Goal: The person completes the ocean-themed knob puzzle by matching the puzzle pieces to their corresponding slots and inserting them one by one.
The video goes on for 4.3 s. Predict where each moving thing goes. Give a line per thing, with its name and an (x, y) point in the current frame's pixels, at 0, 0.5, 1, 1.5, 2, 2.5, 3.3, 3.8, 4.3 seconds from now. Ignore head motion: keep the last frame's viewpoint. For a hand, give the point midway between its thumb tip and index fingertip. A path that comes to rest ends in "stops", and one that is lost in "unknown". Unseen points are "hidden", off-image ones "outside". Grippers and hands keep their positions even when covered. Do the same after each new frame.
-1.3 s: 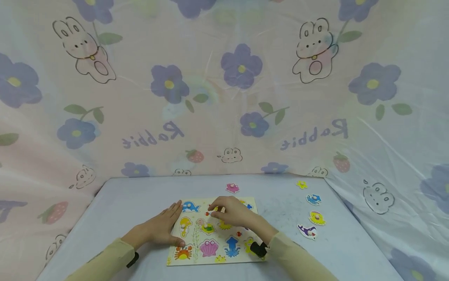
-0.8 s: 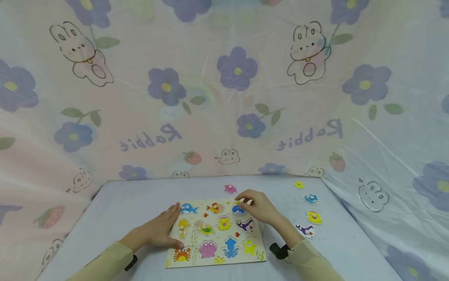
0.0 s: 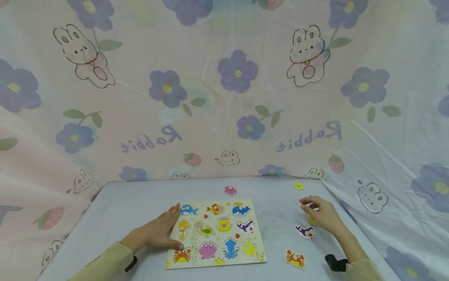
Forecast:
round yellow sea creature puzzle piece: (311, 220) (313, 219) (313, 219) (313, 219) (308, 215) (280, 210) (237, 217) (225, 224) (224, 223)
right hand: (303, 206) (316, 220) (316, 220) (317, 218) (311, 215) (282, 210) (235, 218) (226, 225) (224, 225)

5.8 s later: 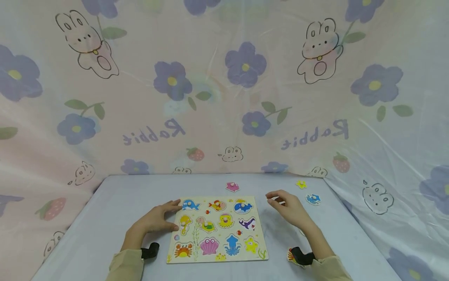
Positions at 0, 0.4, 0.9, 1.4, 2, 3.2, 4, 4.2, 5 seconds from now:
purple dolphin puzzle piece: (306, 231) (306, 231) (307, 231) (307, 231) (303, 229) (254, 222) (247, 224) stops
right hand: (269, 200) (300, 210) (311, 232) (310, 235) (307, 231) (259, 224) (250, 227) stops

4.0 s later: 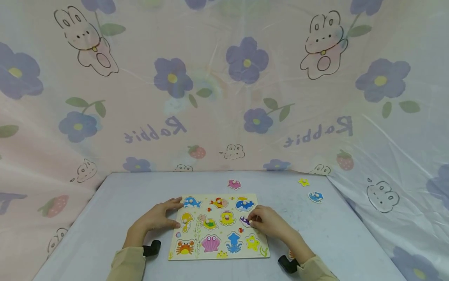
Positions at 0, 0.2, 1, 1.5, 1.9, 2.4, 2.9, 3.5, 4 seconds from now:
orange crab puzzle piece: (292, 254) (292, 254) (292, 254) (292, 254) (292, 254) (292, 254) (297, 257) (297, 258) (283, 248)
right hand: (251, 225) (252, 225) (252, 223) (262, 213) (283, 217) (298, 247) (299, 257) (299, 258) (286, 248)

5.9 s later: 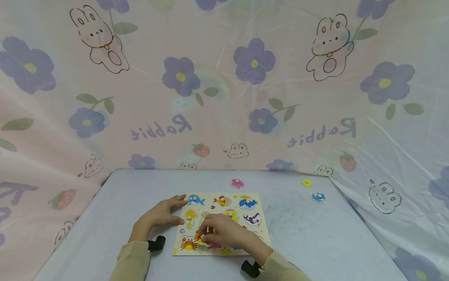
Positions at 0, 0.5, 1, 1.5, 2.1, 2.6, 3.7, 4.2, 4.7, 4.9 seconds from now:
orange crab puzzle piece: (203, 239) (191, 244) stops
right hand: (201, 240) (189, 246) (187, 246) (187, 246) (199, 228) (234, 189) (238, 182) stops

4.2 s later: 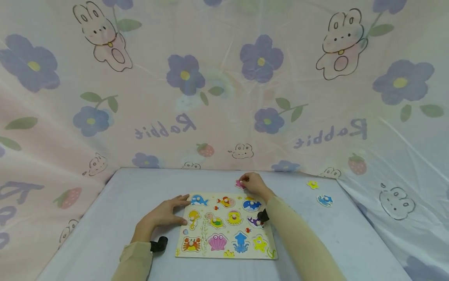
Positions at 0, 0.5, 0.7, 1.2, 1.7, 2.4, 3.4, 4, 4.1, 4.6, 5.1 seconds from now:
pink shell puzzle piece: (241, 183) (242, 183) (243, 181) (241, 189) (237, 210) (219, 242) stops
right hand: (242, 183) (244, 180) (244, 180) (242, 188) (236, 210) (219, 241) (217, 245) stops

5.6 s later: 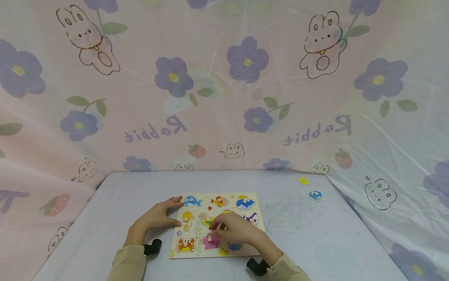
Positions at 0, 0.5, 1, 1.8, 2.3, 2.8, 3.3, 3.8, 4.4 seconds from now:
blue squid puzzle piece: (315, 195) (315, 195) (315, 195) (315, 195) (314, 195) (314, 197) (306, 195) (287, 196) (259, 214)
right hand: (212, 234) (248, 198) (295, 187) (319, 192) (320, 194) (319, 194) (310, 193) (289, 194) (260, 212)

